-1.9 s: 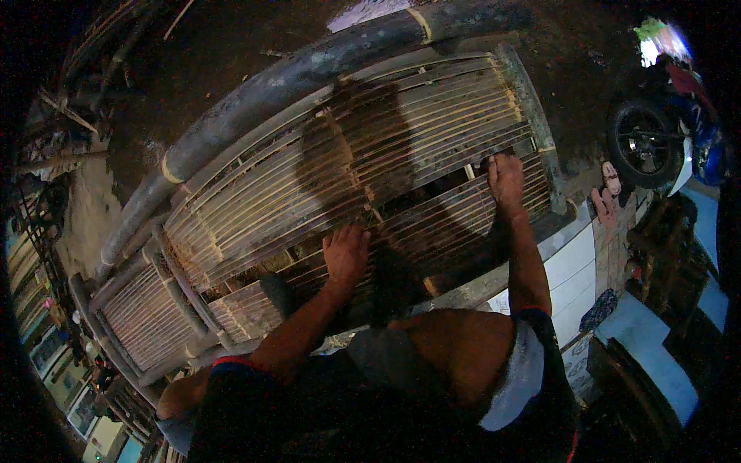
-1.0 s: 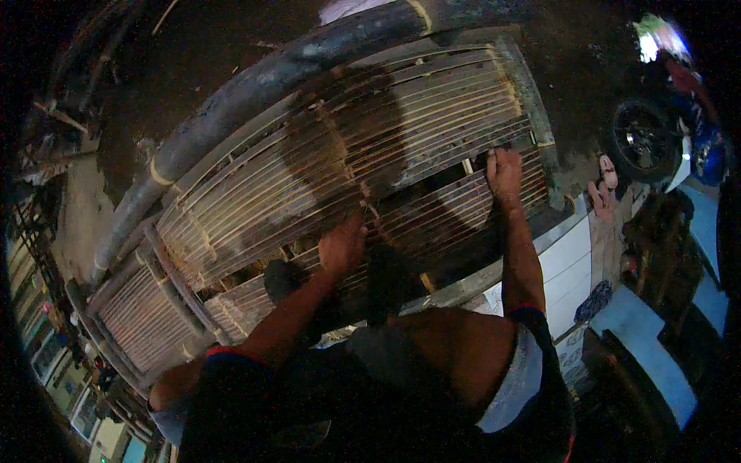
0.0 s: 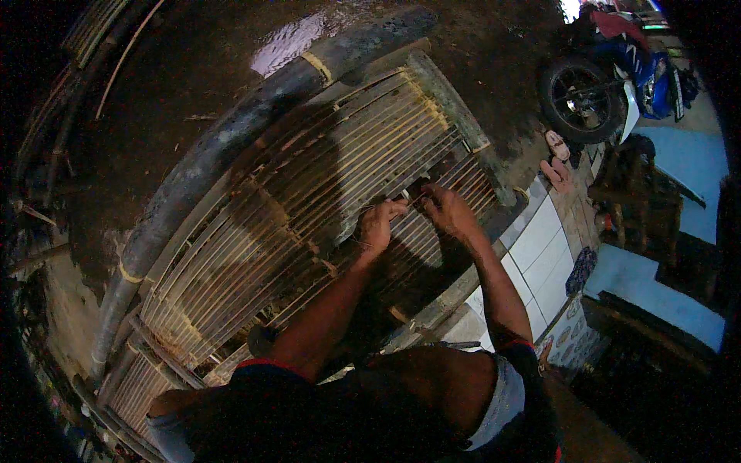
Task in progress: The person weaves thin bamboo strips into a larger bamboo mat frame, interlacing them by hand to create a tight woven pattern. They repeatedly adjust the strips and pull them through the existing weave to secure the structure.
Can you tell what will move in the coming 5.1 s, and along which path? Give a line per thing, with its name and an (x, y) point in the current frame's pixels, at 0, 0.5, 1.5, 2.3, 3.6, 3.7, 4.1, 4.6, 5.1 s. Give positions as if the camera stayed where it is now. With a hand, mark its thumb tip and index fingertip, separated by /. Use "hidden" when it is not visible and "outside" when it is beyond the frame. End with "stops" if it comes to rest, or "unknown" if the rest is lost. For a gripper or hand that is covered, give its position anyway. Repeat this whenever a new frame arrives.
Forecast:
left hand: (388, 202)/(402, 201) (400, 192)/(400, 208) (409, 210)/(409, 200) (404, 214)/(399, 205) (430, 228)/(427, 203) (428, 236)/(432, 212) (397, 230)/(401, 213) (247, 237)/(249, 216) (269, 313)/(272, 298)
right hand: (420, 207)/(419, 194) (401, 204)/(409, 212) (420, 202)/(418, 202) (514, 197)/(535, 176) (446, 197)/(442, 212) (445, 205)/(439, 220) (469, 209)/(466, 211) (337, 282)/(350, 271) (363, 253)/(368, 254)

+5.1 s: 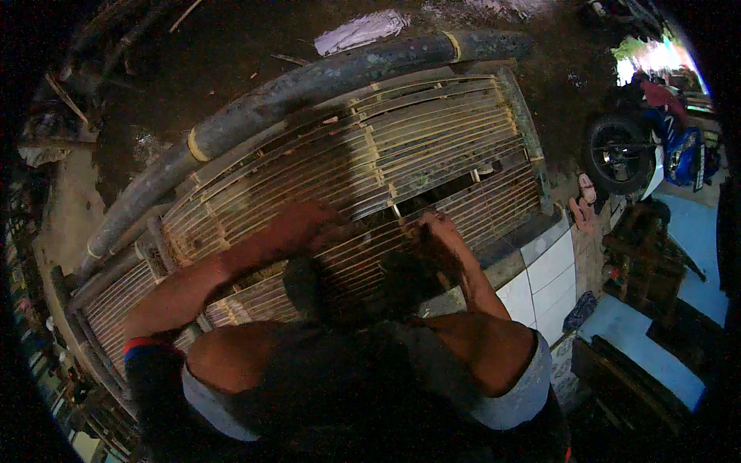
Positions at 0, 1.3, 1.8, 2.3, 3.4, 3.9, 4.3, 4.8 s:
left hand: (335, 235)/(341, 222) (390, 203)/(394, 226) (384, 207)/(391, 217) (399, 220)/(393, 226) (390, 227)/(383, 223) (394, 229)/(385, 232) (395, 232)/(387, 227) (407, 242)/(410, 236)
right hand: (417, 217)/(420, 221) (386, 213)/(390, 221) (394, 222)/(397, 220) (418, 215)/(420, 212) (521, 244)/(534, 242) (411, 228)/(419, 213) (412, 211)/(408, 218) (403, 239)/(402, 239)

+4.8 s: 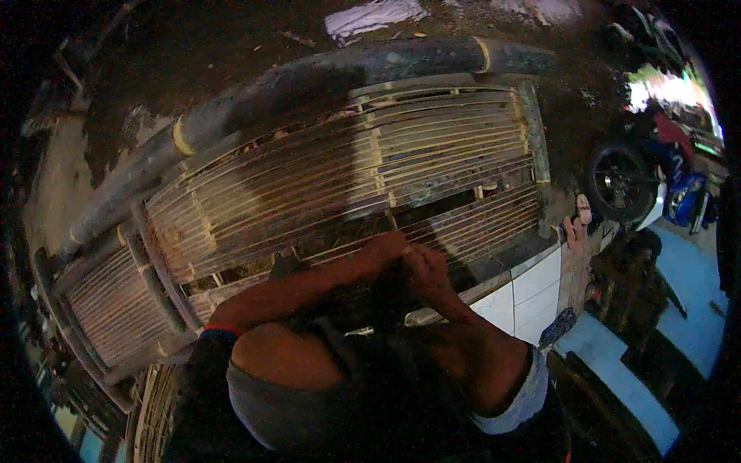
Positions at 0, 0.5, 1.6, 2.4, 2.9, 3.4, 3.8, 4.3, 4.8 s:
left hand: (404, 253)/(408, 247) (240, 191)/(239, 182) (307, 268)/(302, 260) (293, 249)/(300, 257) (309, 240)/(314, 255) (305, 256)/(300, 264) (299, 269)/(301, 259) (296, 278)/(298, 266) (313, 267)/(306, 257)
right hand: (403, 257)/(401, 255) (398, 200)/(405, 187) (342, 208)/(344, 224) (322, 261)/(327, 250) (312, 250)/(312, 254) (315, 260)/(327, 255) (311, 261)/(313, 258) (295, 275)/(302, 270) (293, 337)/(313, 337)

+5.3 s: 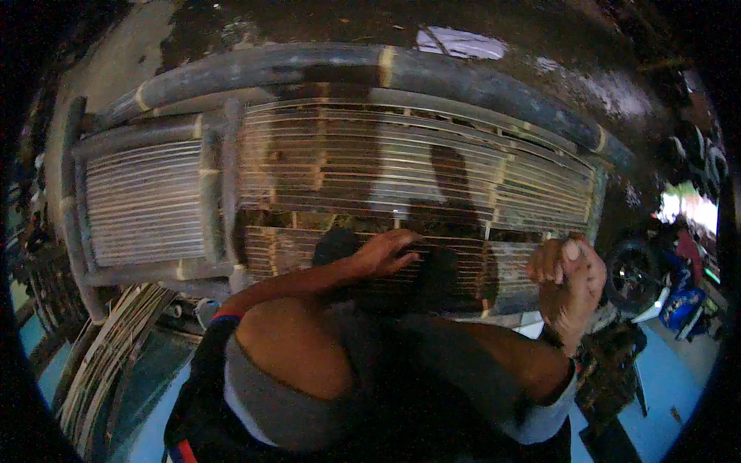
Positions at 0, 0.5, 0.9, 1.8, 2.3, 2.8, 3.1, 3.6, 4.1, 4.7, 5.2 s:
tangled bundle of reddish-brown fibre: (257, 150) (257, 150) (257, 150) (124, 167) (208, 131) (143, 183) (59, 229) (71, 171) (79, 170) (123, 178) (194, 130)
thin reddish-brown binding strand: hidden hidden hidden hidden hidden hidden hidden hidden (157, 91) (187, 128) (247, 123)
left hand: (416, 253)/(413, 243) (411, 244)/(409, 236) (266, 179)/(245, 164) (109, 188)/(113, 177) (220, 158)/(205, 147) (110, 191)/(117, 190) (41, 236)/(48, 231) (35, 187)/(37, 173) (46, 178)/(46, 165) (108, 180)/(106, 180) (173, 140)/(168, 129)
right hand: (572, 243)/(562, 272) (595, 186)/(586, 200) (553, 165)/(554, 148) (398, 181)/(398, 161) (323, 231)/(328, 216) (330, 243)/(335, 230) (319, 248)/(318, 226) (196, 179)/(206, 161) (231, 80)/(253, 80) (238, 104)/(255, 98) (282, 131)/(279, 99)

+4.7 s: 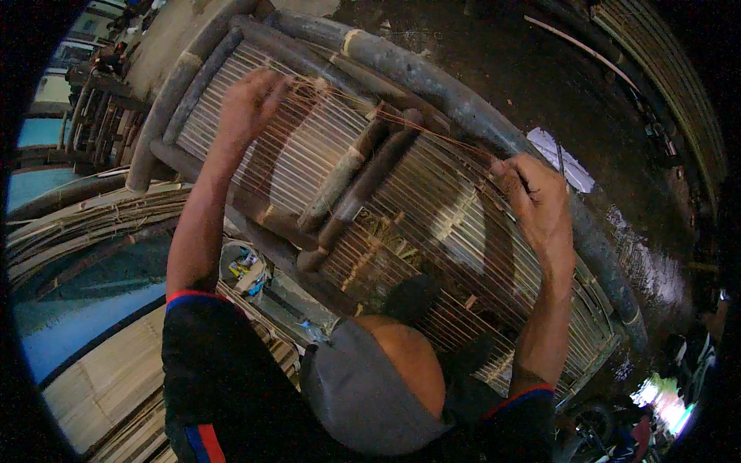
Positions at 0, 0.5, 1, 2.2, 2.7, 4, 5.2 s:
tangled bundle of reddish-brown fibre: (289, 95) (368, 109) (379, 116) (397, 145) stops
thin reddish-brown binding strand: (434, 132) (453, 159) hidden hidden hidden (400, 244) (402, 257)
left hand: (288, 86)/(281, 83) (359, 105)/(358, 91) (361, 140)/(383, 123) (401, 263)/(394, 248) (393, 250)/(388, 249) (399, 247)/(391, 247) (382, 264)/(384, 246)
right hand: (503, 168)/(505, 168) (478, 191)/(491, 166) (379, 258)/(387, 241) (557, 231)/(537, 219) (614, 190)/(626, 183) (403, 267)/(405, 267) (417, 258)/(415, 267)

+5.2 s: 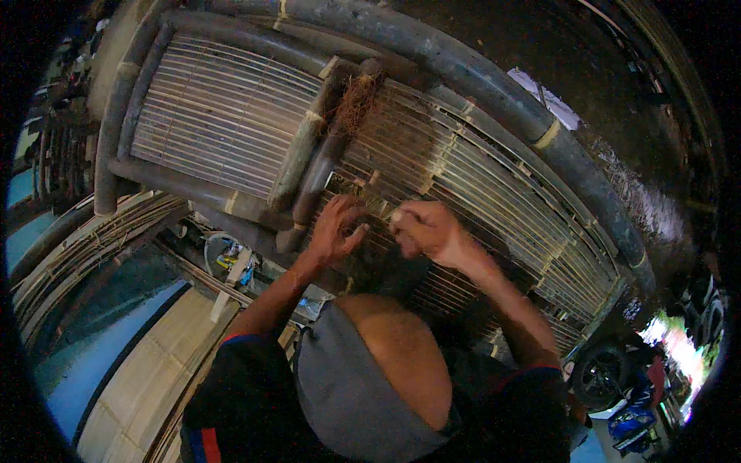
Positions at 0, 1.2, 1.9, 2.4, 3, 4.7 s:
thin reddish-brown binding strand: (382, 220) (456, 281) hidden hidden hidden (507, 267)
left hand: (364, 231)/(362, 211) (393, 240)/(387, 236) (372, 217)/(381, 196) (378, 215)/(385, 192) (352, 198)/(345, 185) (377, 221)/(367, 204)
right hand: (396, 220)/(397, 230) (512, 308)/(523, 324) (499, 280)/(504, 274) (496, 276)/(500, 275) (502, 275)/(506, 274) (561, 292)/(560, 292)

